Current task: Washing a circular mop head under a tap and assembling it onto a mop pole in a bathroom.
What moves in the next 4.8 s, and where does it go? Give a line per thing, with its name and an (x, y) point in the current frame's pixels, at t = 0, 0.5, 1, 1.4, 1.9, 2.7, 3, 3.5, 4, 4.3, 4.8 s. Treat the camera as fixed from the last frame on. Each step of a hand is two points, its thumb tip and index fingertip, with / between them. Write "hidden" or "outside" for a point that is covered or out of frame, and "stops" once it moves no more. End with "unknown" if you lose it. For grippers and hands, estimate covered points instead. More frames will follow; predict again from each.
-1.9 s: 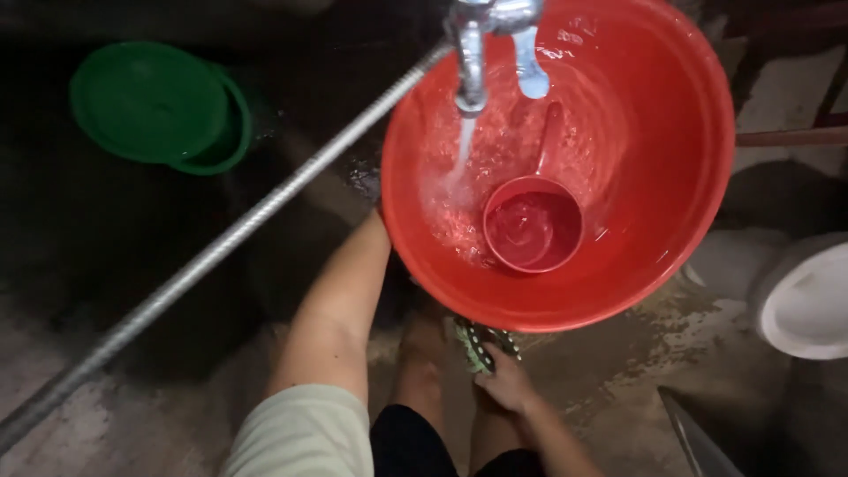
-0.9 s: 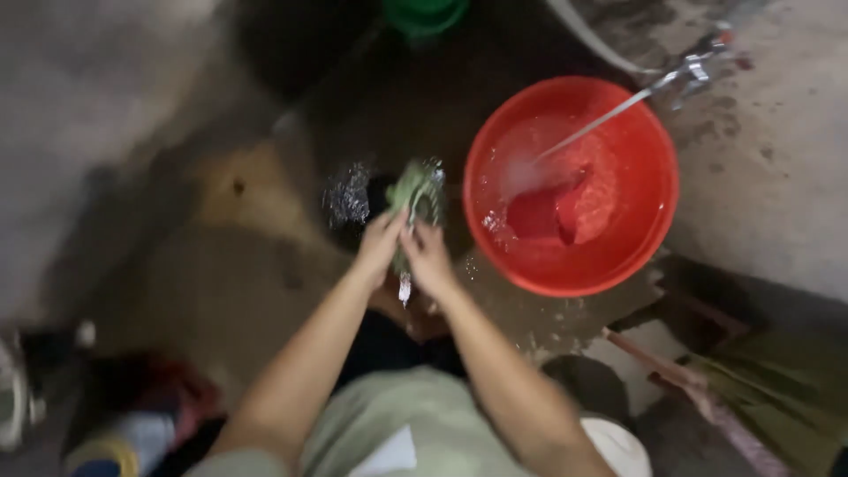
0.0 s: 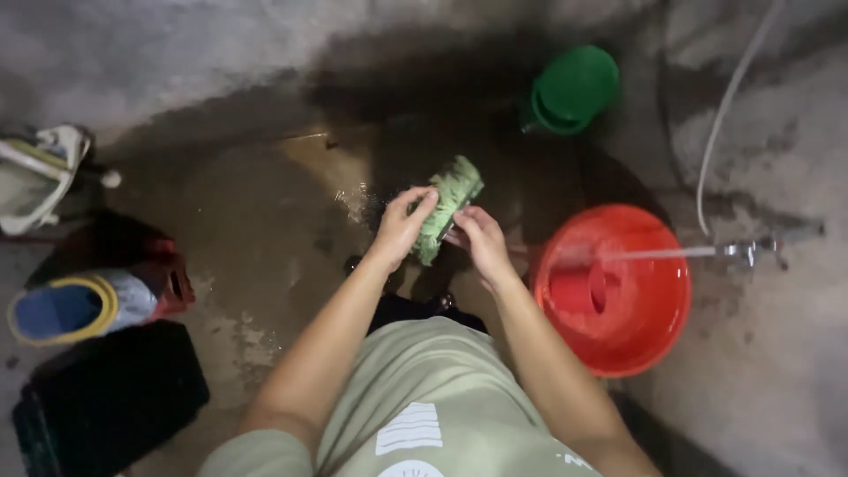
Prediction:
green circular mop head: (447, 208) (427, 202) (381, 195) (420, 192) (415, 221) (439, 226) (447, 228) (450, 228) (454, 205) (454, 201) (465, 218)
left hand: (433, 197)/(437, 195) (366, 211)/(373, 185) (358, 171)/(381, 181) (392, 169)/(405, 188) (419, 195)/(420, 215) (430, 173)/(423, 190) (455, 170)/(432, 206) (444, 179)/(440, 199) (463, 181)/(453, 179) (440, 173)/(440, 181) (493, 165)/(475, 189)
right hand: (460, 215)/(455, 215) (436, 188)/(432, 194) (374, 231)/(380, 216) (394, 240)/(401, 224) (451, 160)/(434, 173) (422, 174)/(420, 202) (433, 174)/(434, 196) (436, 167)/(432, 194) (464, 145)/(441, 160) (466, 134)/(434, 167) (455, 181)/(454, 183)

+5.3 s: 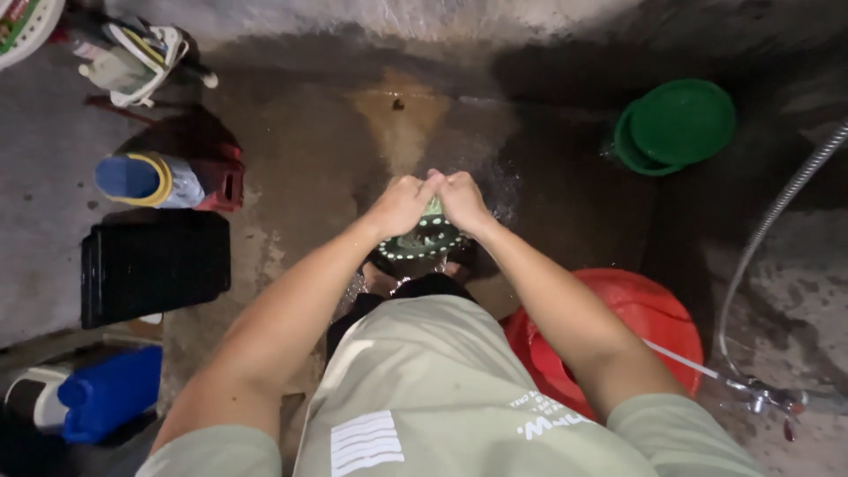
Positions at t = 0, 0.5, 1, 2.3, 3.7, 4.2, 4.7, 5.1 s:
green circular mop head: (424, 235) (416, 194) (422, 209) (404, 200) (195, 169) (223, 163) (197, 147) (197, 136)
left hand: (440, 178)/(425, 206) (437, 176)/(434, 173) (428, 167)/(432, 174) (384, 162)/(393, 172) (140, 142)/(177, 143) (151, 133)/(181, 138) (137, 124)/(180, 124) (123, 136)/(167, 131)
right hand: (433, 173)/(434, 197) (463, 150)/(447, 156) (444, 156)/(432, 162) (449, 154)/(440, 161) (224, 150)/(211, 172) (282, 133)/(256, 149) (242, 153)/(214, 162) (267, 130)/(241, 139)

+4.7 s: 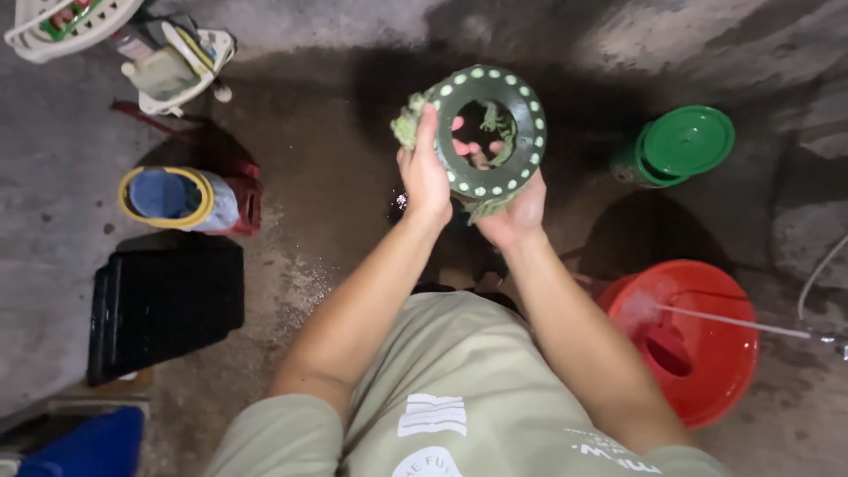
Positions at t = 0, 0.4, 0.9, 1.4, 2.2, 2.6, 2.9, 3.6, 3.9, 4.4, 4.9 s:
green circular mop head: (482, 135) (475, 125) (483, 130) (481, 200) (472, 249) (452, 238) (458, 227) (617, 46) (519, 150) (652, 118) (739, 70)
left hand: (432, 110)/(455, 113) (415, 122)/(446, 119) (415, 145)/(452, 131) (419, 177)/(445, 182) (474, 218)/(468, 235) (446, 197)/(442, 221) (450, 193)/(445, 219) (613, 103)/(598, 71) (532, 147)/(506, 132) (660, 100)/(641, 93) (747, 64)/(738, 48)
right hand: (530, 141)/(497, 151) (539, 121)/(512, 130) (549, 149)/(517, 150) (528, 133)/(487, 155) (474, 197)/(471, 230) (462, 196)/(469, 212) (472, 183)/(476, 203) unknown

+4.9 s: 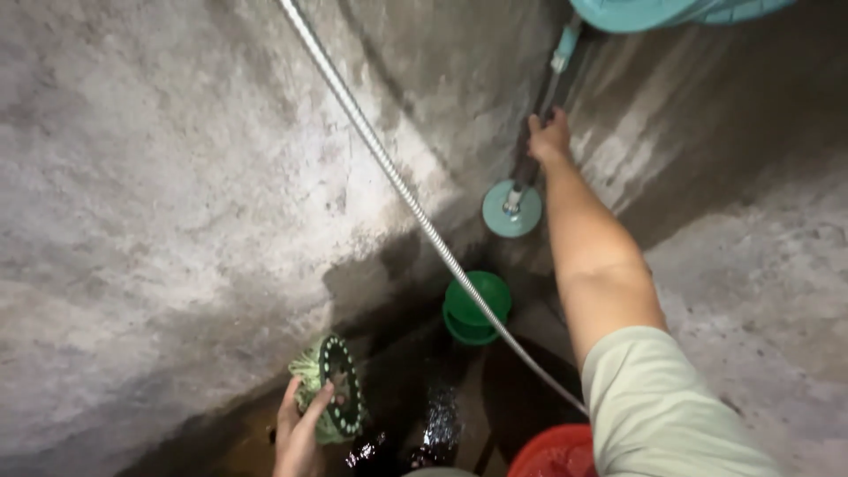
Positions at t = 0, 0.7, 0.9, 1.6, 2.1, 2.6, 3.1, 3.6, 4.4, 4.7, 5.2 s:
green circular mop head: (331, 388) (345, 385) (365, 376) (375, 299) (303, 408) outside outside outside outside outside outside
metal mop pole with teal grip and disc: (563, 56) (510, 100) (486, 127) (414, 277) (335, 385) outside outside outside outside outside outside
left hand: (327, 387)/(322, 370) (359, 361)/(313, 345) (380, 342)/(339, 307) (434, 301)/(410, 288) (345, 406)/(329, 395) outside outside outside outside outside outside
right hand: (531, 115)/(547, 108) (488, 166)/(498, 153) (470, 193)/(478, 184) (419, 334)/(412, 321) (544, 339)/(536, 338) outside outside outside outside outside outside

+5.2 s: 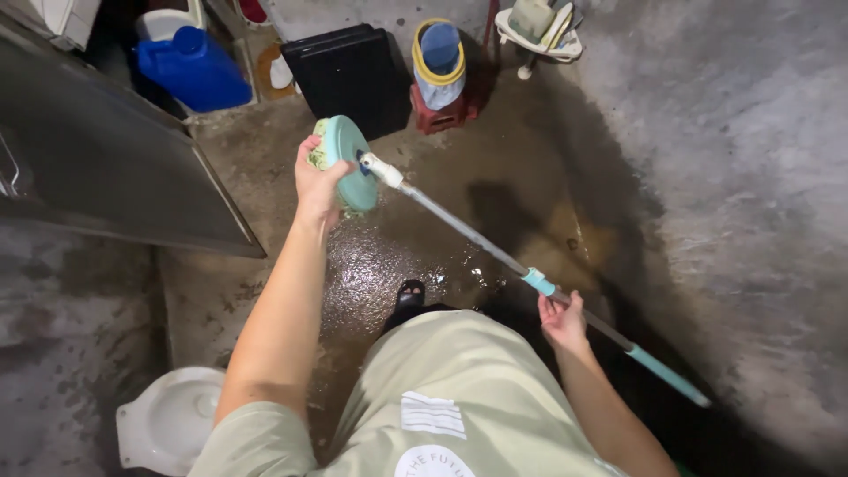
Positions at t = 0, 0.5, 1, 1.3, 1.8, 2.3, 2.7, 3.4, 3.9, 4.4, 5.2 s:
green circular mop head: (322, 152) (468, 135) (500, 191) (453, 186) (427, 156) (363, 140) (321, 184) (300, 188) hidden hidden outside
metal mop pole with teal grip and disc: (538, 282) (545, 274) (475, 270) (467, 274) (466, 280) (429, 276) (438, 240) (446, 239) (506, 237) (475, 248) (520, 439)
left hand: (350, 161)/(324, 136) (470, 206)/(447, 155) (484, 260)/(488, 215) (444, 239)/(423, 192) (422, 208)/(413, 194) (390, 213)/(377, 180) (307, 193)/(275, 166) (319, 237)/(291, 208) (466, 241)/(478, 200) (492, 262)/(496, 247) (515, 432)/(516, 424)
right hand: (575, 290)/(558, 290) (548, 258)/(543, 254) (536, 217)/(532, 178) (504, 212)/(506, 190) (481, 200)/(482, 159) (459, 197)/(491, 140) (489, 301)/(513, 251) (504, 261)/(525, 256) (505, 244)/(509, 227) (412, 293)/(419, 289) outside

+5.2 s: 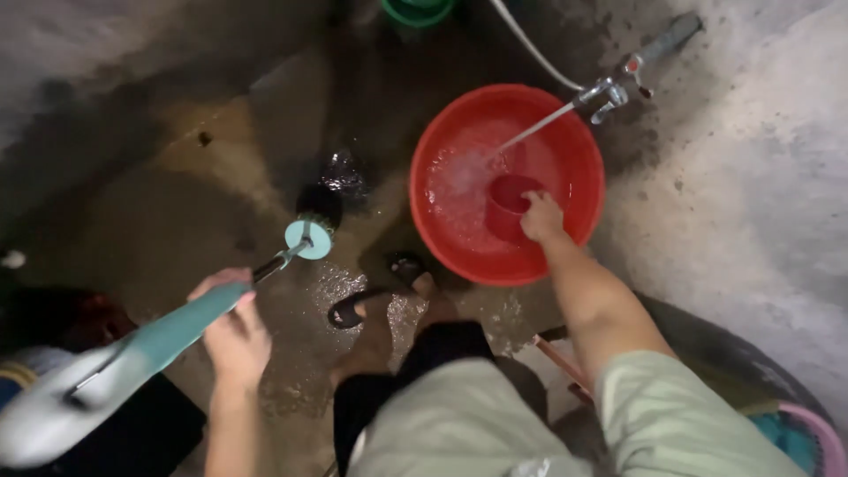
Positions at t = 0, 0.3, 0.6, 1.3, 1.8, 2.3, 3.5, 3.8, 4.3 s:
green circular mop head: (313, 223) (369, 186) (375, 179) (361, 183) hidden hidden hidden hidden hidden
metal mop pole with teal grip and disc: (262, 273) (323, 223) (327, 213) (325, 218) (289, 264) (272, 273) (309, 299) (309, 333) (271, 428)
red plastic water dipper: (513, 205) (513, 205) (523, 210) (462, 219) (469, 257) (458, 293) (546, 287) (548, 337) (471, 296)
left hand: (248, 288)/(243, 287) (278, 256)/(254, 250) (276, 241)/(251, 235) (282, 250)/(264, 243) (286, 265)/(276, 256) (253, 275)/(235, 269) (296, 301)/(289, 296) (304, 326)/(293, 319) (261, 430)/(239, 430)
right hand: (528, 215)/(525, 195) (517, 187)/(505, 165) (532, 173)/(540, 170) (478, 229)/(485, 227) (482, 286)/(496, 277) (486, 314)/(487, 299) (542, 328)/(543, 326) (558, 375)/(556, 379) (452, 327)/(453, 328)

